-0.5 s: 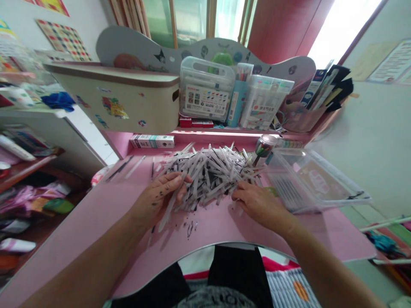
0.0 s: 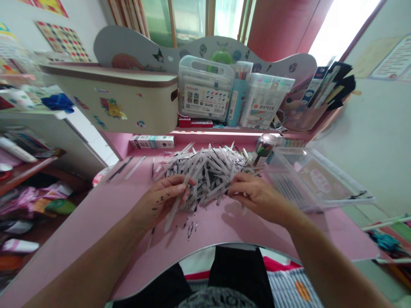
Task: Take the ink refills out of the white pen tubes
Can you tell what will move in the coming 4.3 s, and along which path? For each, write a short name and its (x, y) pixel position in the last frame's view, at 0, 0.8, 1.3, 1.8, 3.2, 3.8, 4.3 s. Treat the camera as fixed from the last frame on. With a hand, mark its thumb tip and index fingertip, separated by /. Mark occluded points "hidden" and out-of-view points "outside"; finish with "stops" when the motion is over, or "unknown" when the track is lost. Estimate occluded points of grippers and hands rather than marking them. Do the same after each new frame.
white pen tube: (177, 202) (183, 211) (181, 215) (184, 216) (195, 209) (189, 213) (193, 210)
black ink refill: (231, 194) (225, 172) (220, 181) hidden hidden hidden hidden
left hand: (187, 186)/(194, 184) (198, 202)/(205, 194) (197, 207)/(204, 195) (195, 203)/(203, 182) (201, 208)/(205, 204) (201, 208)/(209, 203) (201, 209)/(209, 202)
right hand: (234, 194)/(230, 200) (242, 162)/(245, 161) (235, 167)/(244, 161) (219, 194)/(209, 189) (231, 191)/(226, 192) (215, 193)/(208, 194) (212, 194)/(209, 200)

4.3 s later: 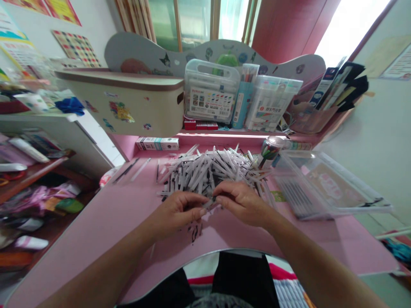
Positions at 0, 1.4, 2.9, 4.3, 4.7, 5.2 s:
white pen tube: (198, 214) (205, 181) (208, 185) (214, 173) (217, 169) (211, 172)
left hand: (207, 213)/(214, 206) (191, 181)/(190, 180) (190, 185)/(190, 194) (196, 175)/(198, 177) (199, 172)/(201, 173) (195, 176)/(197, 175)
right hand: (217, 198)/(215, 204) (228, 184)/(225, 184) (233, 180)/(234, 191) (238, 169)/(237, 176) (239, 158)/(243, 177) (233, 168)/(236, 180)

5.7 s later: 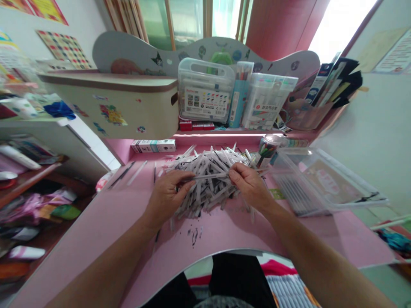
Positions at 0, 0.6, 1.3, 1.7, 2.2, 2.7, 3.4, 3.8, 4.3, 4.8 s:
white pen tube: (208, 176) (159, 162) (168, 167) (178, 170) (194, 194) (194, 194) (187, 180) (186, 180) (188, 184) (204, 179)
translucent pen cap: hidden hidden hidden hidden (224, 175) (225, 174) (218, 182) (217, 182) (214, 184) hidden
left hand: (193, 182)/(197, 178) (165, 164)/(165, 165) (174, 167)/(173, 170) (182, 173)/(183, 173) (196, 199)/(201, 197) (200, 198)/(201, 195) (193, 180)/(187, 177) (193, 181)/(188, 177) (198, 186)/(196, 182) (201, 186)/(194, 170)
right hand: (228, 172)/(231, 182) (239, 173)/(235, 168) (196, 222)/(197, 220) (205, 208)/(198, 209) (228, 174)/(228, 169) (229, 174)/(229, 169) (220, 184)/(223, 182) (219, 185)/(222, 182) (217, 185)/(219, 183) (234, 170)/(234, 167)

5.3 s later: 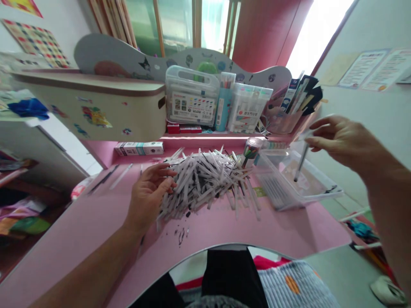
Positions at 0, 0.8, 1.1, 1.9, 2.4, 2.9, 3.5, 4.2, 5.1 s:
white pen tube: hidden hidden hidden hidden hidden (200, 206) (140, 162) (144, 165) (180, 184)
left hand: (174, 178)/(169, 167) (175, 179)/(169, 167) (168, 176)/(164, 167) (165, 176)/(162, 168) (168, 177)/(168, 171) (191, 208)/(197, 192) (147, 168)/(149, 166) (151, 169)/(153, 167) (179, 186)/(186, 180)
right hand: (305, 140)/(306, 133) (280, 166)/(284, 165) (284, 154)/(280, 150) (197, 210)/(197, 212) (199, 217)/(196, 221) (209, 217)/(207, 223) (177, 210)/(180, 211) (172, 217)/(174, 218) (227, 158)/(238, 147)

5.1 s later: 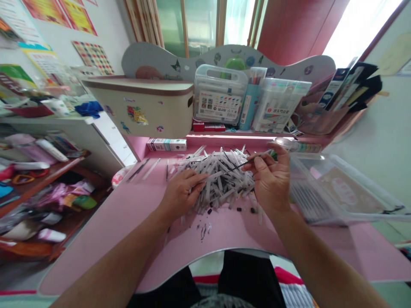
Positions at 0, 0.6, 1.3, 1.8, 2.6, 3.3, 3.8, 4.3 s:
white pen tube: (204, 181) (204, 180) (183, 163) (193, 179) (211, 187) (210, 187) stops
left hand: (203, 182)/(209, 177) (202, 183)/(209, 177) (186, 169)/(188, 160) (201, 181)/(204, 173) (206, 195)/(213, 190) (205, 191)/(211, 188) stops
right hand: (255, 158)/(268, 146) (252, 161)/(258, 154) (208, 214)/(214, 216) (219, 192)/(216, 193) (228, 180)/(230, 177) (227, 178)/(234, 191) (229, 178)/(228, 184) (228, 181)/(226, 183)

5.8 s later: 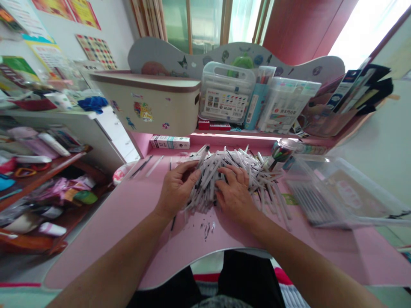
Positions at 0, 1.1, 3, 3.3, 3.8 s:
white pen tube: (198, 166) (203, 174) (370, 170) (339, 184) hidden
left hand: (202, 171)/(202, 165) (203, 170)/(202, 170) (193, 165)/(191, 158) (195, 168)/(193, 158) (196, 168)/(194, 159)
right hand: (218, 189)/(214, 188) (228, 182)/(231, 178) (390, 154)/(398, 150) (342, 169)/(338, 171) unknown

